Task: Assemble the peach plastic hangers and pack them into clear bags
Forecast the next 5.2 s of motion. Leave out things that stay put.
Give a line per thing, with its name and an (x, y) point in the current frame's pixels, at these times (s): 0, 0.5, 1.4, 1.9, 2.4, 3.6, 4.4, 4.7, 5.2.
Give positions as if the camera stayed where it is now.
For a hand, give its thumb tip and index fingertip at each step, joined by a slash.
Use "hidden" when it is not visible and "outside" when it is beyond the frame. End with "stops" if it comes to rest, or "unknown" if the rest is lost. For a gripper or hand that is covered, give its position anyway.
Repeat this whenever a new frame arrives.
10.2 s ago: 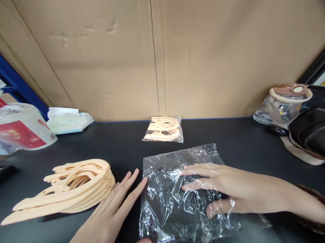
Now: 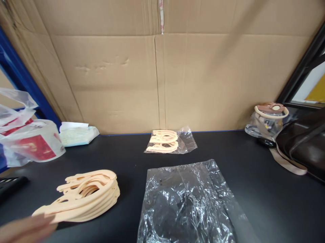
peach folding hanger: (87, 189) (108, 187) (194, 177) (212, 168) (232, 176) (189, 178) (169, 181) stops

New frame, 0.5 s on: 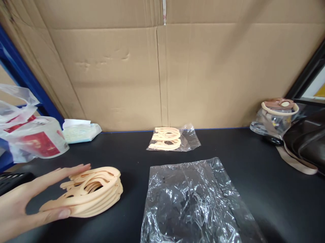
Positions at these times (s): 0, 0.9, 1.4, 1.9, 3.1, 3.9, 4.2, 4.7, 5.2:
peach folding hanger: (111, 183) (198, 175) (217, 166) (238, 174) (193, 176) (172, 178) stops
peach folding hanger: hidden (88, 190) (88, 190) (88, 190) (88, 190) (88, 190) (88, 190) (88, 190) (102, 173)

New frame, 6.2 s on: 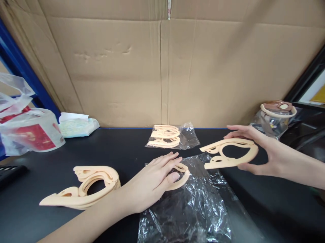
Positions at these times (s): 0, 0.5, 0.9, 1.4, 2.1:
peach folding hanger: (230, 154) (204, 197) (201, 199) (190, 209) (177, 212)
left hand: (179, 174)/(183, 161) (183, 183)/(184, 164) (191, 233)/(188, 167) outside/(187, 168) (190, 237)/(187, 167)
right hand: (235, 161)/(226, 131) (223, 206)/(198, 165) (223, 198)/(201, 162) (212, 212)/(190, 167) (204, 210)/(184, 174)

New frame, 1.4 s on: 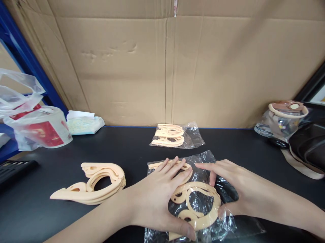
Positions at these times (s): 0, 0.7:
peach folding hanger: (196, 208) (182, 210)
left hand: outside/(192, 167) (196, 236)/(192, 166)
right hand: (218, 212)/(195, 166) (210, 209)/(190, 173)

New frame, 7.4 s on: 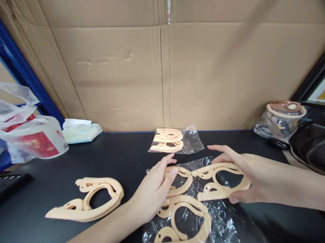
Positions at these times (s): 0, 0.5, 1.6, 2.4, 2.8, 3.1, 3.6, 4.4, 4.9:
clear plastic bag: (192, 204) (191, 206) (186, 208) stops
peach folding hanger: (222, 181) (194, 179) (175, 181) (173, 182) stops
peach folding hanger: (92, 197) (92, 197) (92, 197) (92, 197) (92, 197) (92, 197) (94, 197) (195, 175) (231, 151)
left hand: (175, 166)/(175, 155) (175, 169)/(178, 158) (188, 194)/(186, 168) (185, 193)/(185, 166) (185, 192)/(185, 167) (187, 193)/(185, 164) (71, 216)/(104, 172) (185, 191)/(190, 154) (184, 180)/(184, 153)
right hand: (232, 190)/(207, 148) (210, 191)/(197, 145) (194, 178)/(188, 153) (199, 157)/(194, 150) (198, 165)/(197, 148) (201, 156)/(200, 146) (210, 168)/(203, 151) (197, 201)/(191, 157) (231, 162)/(221, 131)

